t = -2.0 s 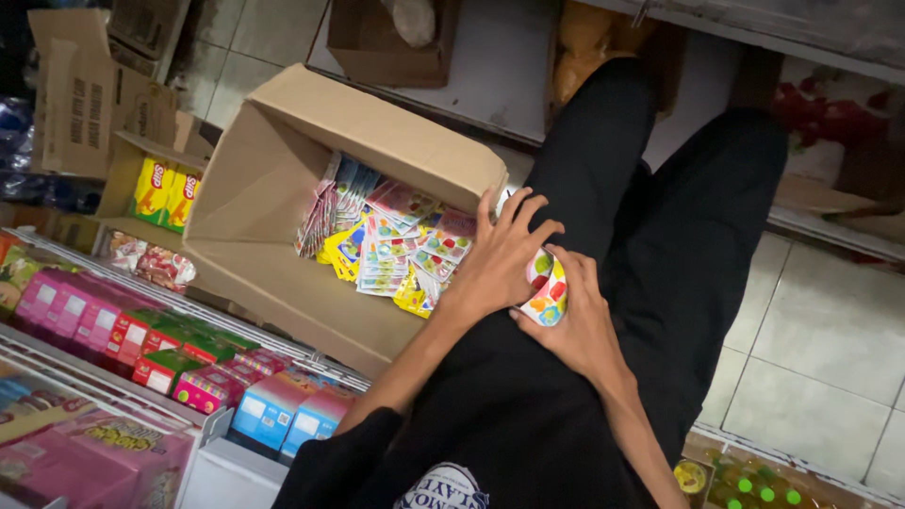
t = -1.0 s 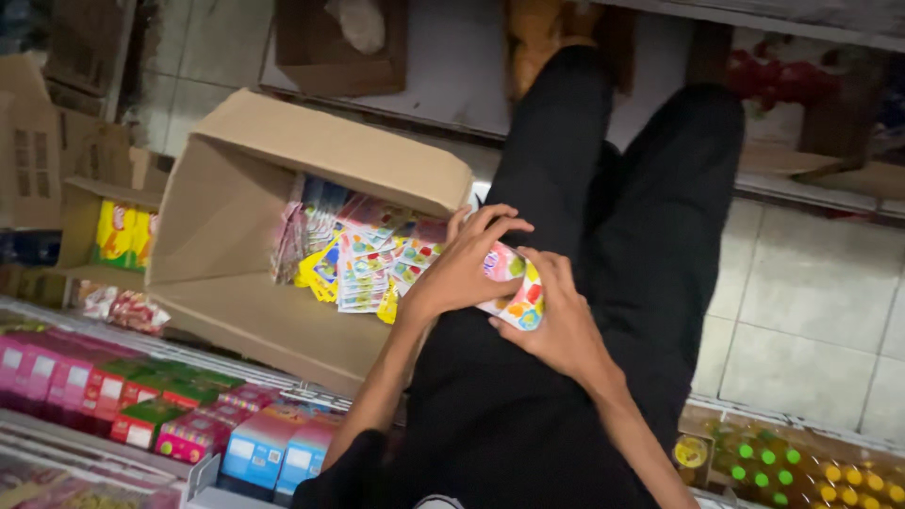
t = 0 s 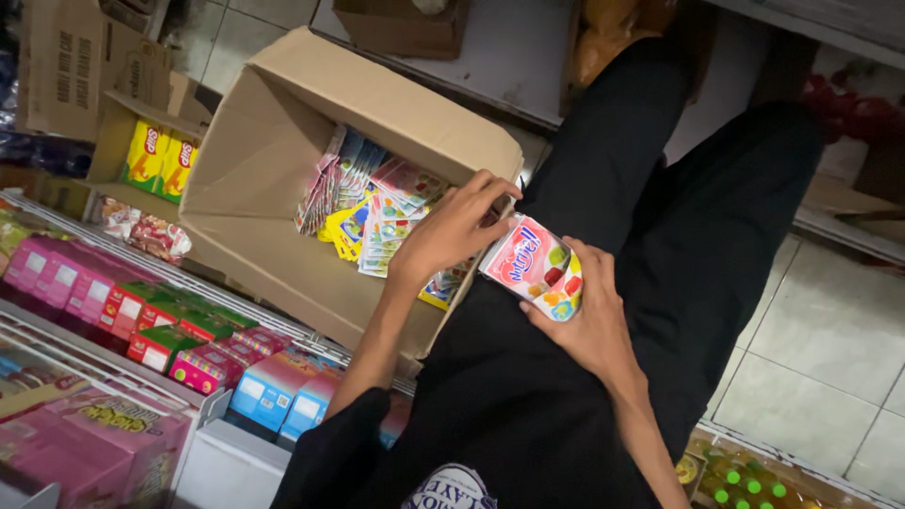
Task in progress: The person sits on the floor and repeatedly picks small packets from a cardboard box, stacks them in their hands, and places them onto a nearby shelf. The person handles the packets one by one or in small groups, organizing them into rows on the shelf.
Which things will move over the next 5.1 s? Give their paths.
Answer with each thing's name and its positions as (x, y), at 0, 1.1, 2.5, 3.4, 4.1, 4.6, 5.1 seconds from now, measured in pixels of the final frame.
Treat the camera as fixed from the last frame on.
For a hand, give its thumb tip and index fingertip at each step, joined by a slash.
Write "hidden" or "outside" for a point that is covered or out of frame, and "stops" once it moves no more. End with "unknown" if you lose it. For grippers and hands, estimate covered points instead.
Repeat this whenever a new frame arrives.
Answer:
small display carton of pink Nutrijell packets: (536, 267) (536, 264) (529, 245) (536, 245) (541, 246) (542, 237) (593, 240)
pink Nutrijell packet: hidden hidden (467, 222) (454, 288) (488, 311) (564, 332) (529, 276)
left hand: (514, 226)/(517, 193) (449, 191)/(438, 185) (469, 212)/(463, 213) (470, 298)/(486, 249) (520, 338)/(534, 316) (505, 307)/(509, 295) (507, 257)/(508, 247)
right hand: (525, 306)/(568, 237) (529, 300)/(568, 234) (522, 283)/(563, 217) (526, 282)/(562, 217) (531, 283)/(569, 215) (530, 290)/(568, 220) (568, 273)/(632, 224)

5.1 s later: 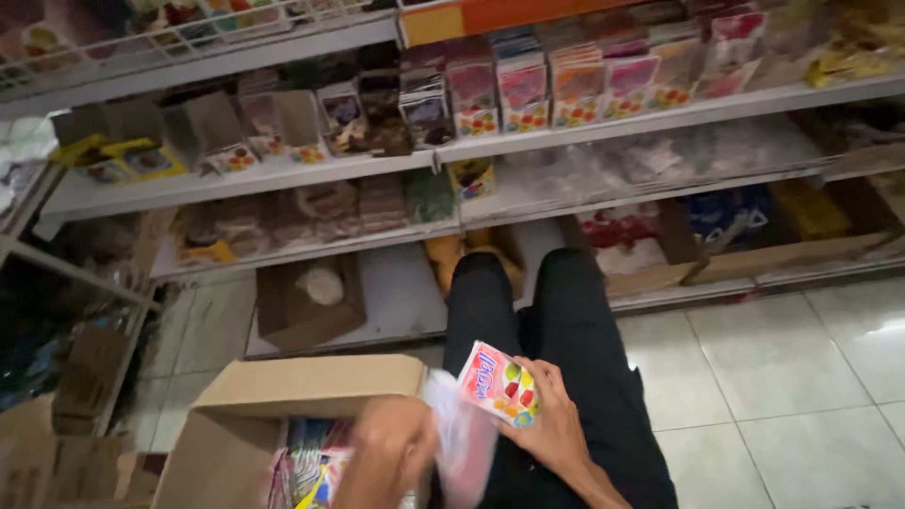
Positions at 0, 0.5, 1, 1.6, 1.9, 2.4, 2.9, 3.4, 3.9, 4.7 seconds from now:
small display carton of pink Nutrijell packets: (499, 385) (500, 407) (500, 418) (505, 414) (502, 405) (477, 424) (453, 439) (471, 424) (457, 425) (516, 382)
pink Nutrijell packet: (461, 438) (470, 378) (478, 395) (479, 392) (475, 386) (471, 428) hidden hidden hidden hidden
pink Nutrijell packet: hidden hidden hidden hidden hidden hidden hidden hidden (381, 417) (478, 396)
left hand: (436, 431)/(434, 423) (492, 404)/(487, 398) (501, 414)/(497, 414) (508, 441)/(513, 419) (504, 428)/(505, 405) (460, 433)/(446, 404) unknown
right hand: (498, 421)/(517, 359) (493, 442)/(504, 378) (498, 453)/(496, 379) (508, 457)/(500, 380) (504, 447)/(499, 373) (496, 447)/(487, 395) (476, 471)/(458, 408) (486, 458)/(482, 391) (479, 460)/(469, 394) (504, 413)/(521, 354)

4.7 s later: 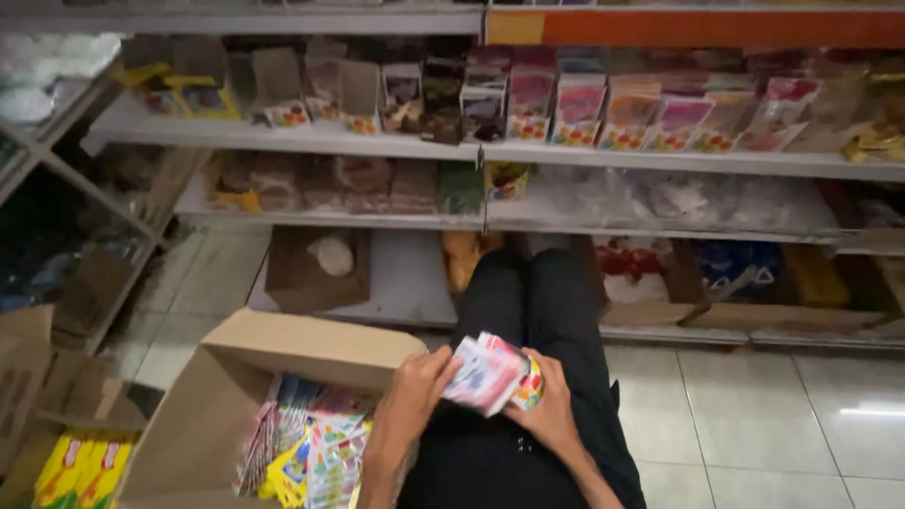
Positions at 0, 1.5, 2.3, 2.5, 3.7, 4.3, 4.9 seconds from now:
small display carton of pink Nutrijell packets: (516, 375) (534, 351) (531, 368) (524, 356) (441, 409) (442, 400) (446, 403)
pink Nutrijell packet: (482, 376) (517, 346) (516, 372) (510, 360) hidden hidden hidden
pink Nutrijell packet: hidden hidden hidden hidden hidden (377, 373) (385, 346)
left hand: (453, 364)/(444, 367) (530, 377)/(536, 372) (526, 386)/(518, 322) (519, 374)/(514, 314) (389, 457)/(401, 436) (375, 359)/(383, 372) (415, 383)/(408, 384)
right hand: (500, 402)/(526, 350) (530, 378)/(560, 340) (518, 401)/(541, 360) (517, 393)/(533, 352) (459, 449)/(452, 378) (453, 439)/(458, 372) (454, 445)/(460, 373)

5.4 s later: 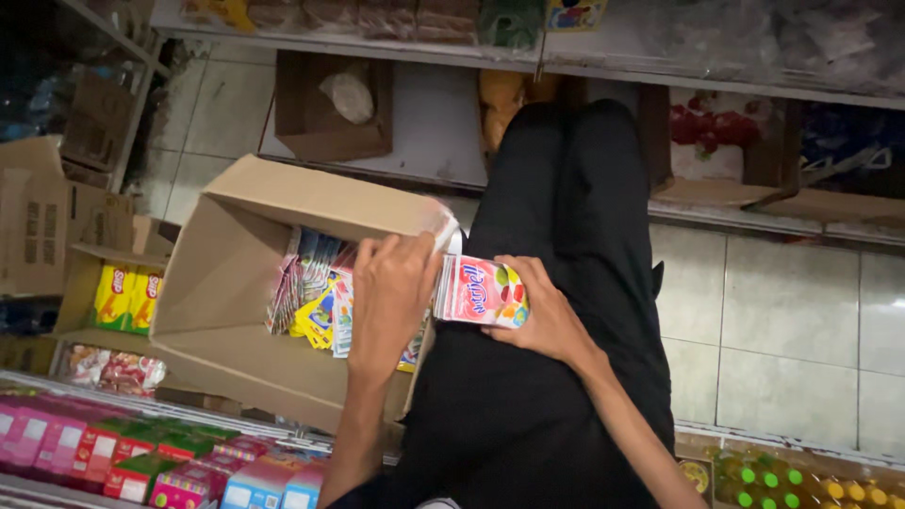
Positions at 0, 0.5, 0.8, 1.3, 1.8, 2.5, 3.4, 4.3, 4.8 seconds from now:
small display carton of pink Nutrijell packets: (482, 291) (490, 304) (481, 276) (488, 284) (493, 295) (506, 296) (512, 284) (529, 285) (524, 282)
pink Nutrijell packet: (438, 226) (492, 251) (522, 378) (548, 356) (477, 326) (470, 271) (491, 265) (504, 272) (511, 275)
left hand: (441, 257)/(430, 256) (464, 265)/(457, 261) (475, 315)/(488, 324) (498, 331)/(498, 325) (468, 330)/(470, 315) (489, 288)/(489, 268) (517, 296)/(516, 276) (514, 308)/(533, 263) (522, 298)/(536, 254)
right hand: (489, 332)/(500, 261) (494, 340)/(504, 266) (499, 327)/(497, 268) (501, 322)/(506, 260) (502, 334)/(508, 262) (498, 331)/(519, 255) (512, 327)/(533, 260) (527, 324)/(549, 254) (519, 323)/(542, 254)

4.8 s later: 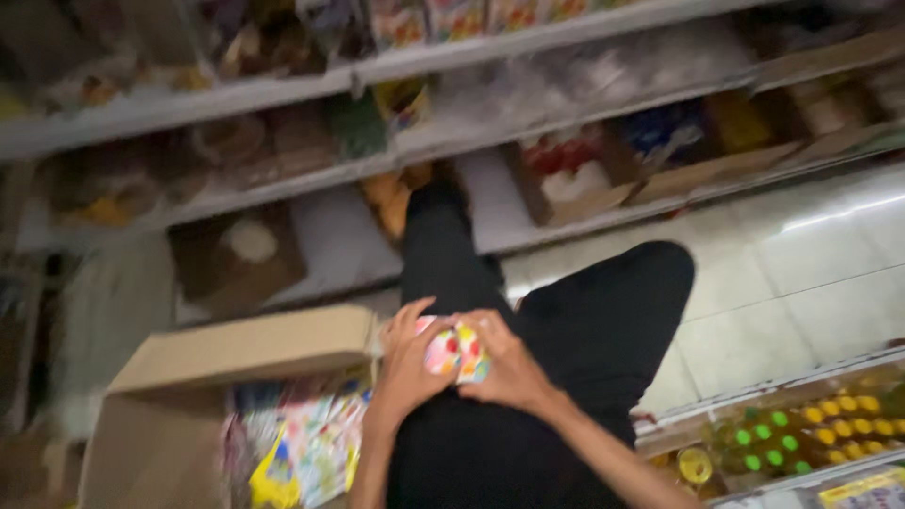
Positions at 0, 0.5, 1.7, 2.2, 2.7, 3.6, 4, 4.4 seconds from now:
small display carton of pink Nutrijell packets: (452, 349) (448, 347) (455, 392) (441, 385) (435, 365) (421, 367) stops
pink Nutrijell packet: hidden hidden hidden (341, 372) (354, 362) (379, 378) (339, 473) outside
left hand: (458, 365)/(454, 319) (454, 370)/(446, 335) (362, 414)/(350, 410) (341, 354)/(334, 367) (311, 360)/(318, 357) (370, 384)/(349, 408) (377, 435)/(353, 450) (338, 487)/(348, 469)
right hand: (464, 389)/(457, 319) (456, 386)/(448, 321) (476, 422)/(461, 354) (460, 419)/(450, 348) (440, 403)/(435, 332) stops

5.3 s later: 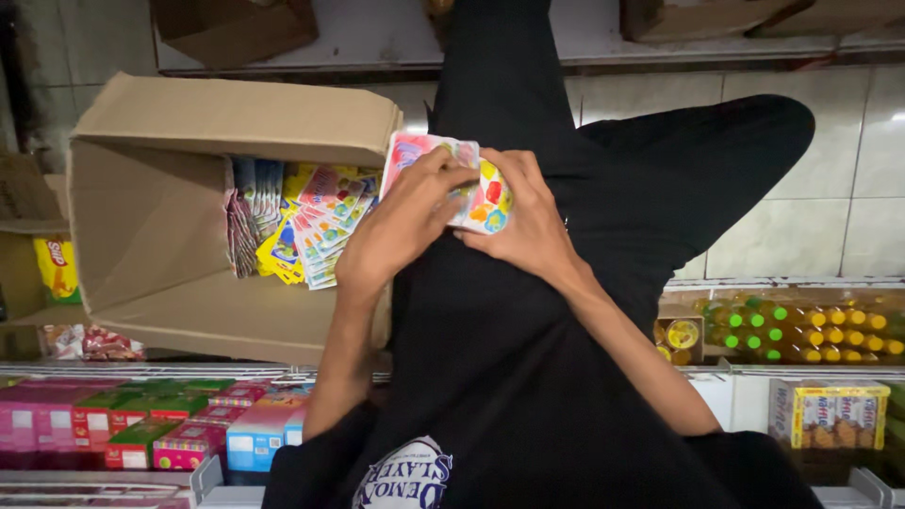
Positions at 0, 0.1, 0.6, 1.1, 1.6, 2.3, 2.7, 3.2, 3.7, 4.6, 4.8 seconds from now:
small display carton of pink Nutrijell packets: (467, 191) (468, 191) (464, 194) (462, 198) (464, 196) (485, 189) (485, 191) (493, 176) (514, 156) (534, 135) (520, 137)
pink Nutrijell packet: (431, 173) (437, 177) (435, 191) (442, 197) (446, 196) hidden hidden hidden hidden hidden hidden
left hand: (459, 202)/(469, 169) (452, 201)/(464, 160) (451, 229)/(461, 183) (457, 207)/(462, 175) (462, 218)/(464, 172) (486, 238)/(455, 124) (486, 236)/(453, 129) (503, 225)/(451, 140) (520, 181)/(478, 128) (531, 173)/(498, 127) (513, 165)/(481, 124)
right hand: (463, 234)/(480, 152) (462, 235)/(479, 151) (461, 238)/(476, 153) (461, 242)/(471, 156) (462, 241)/(472, 155) (480, 223)/(521, 147) (475, 223)/(531, 145) (483, 219)/(551, 143) (504, 195)/(575, 123) (520, 183)/(595, 112) (510, 182)/(583, 105)

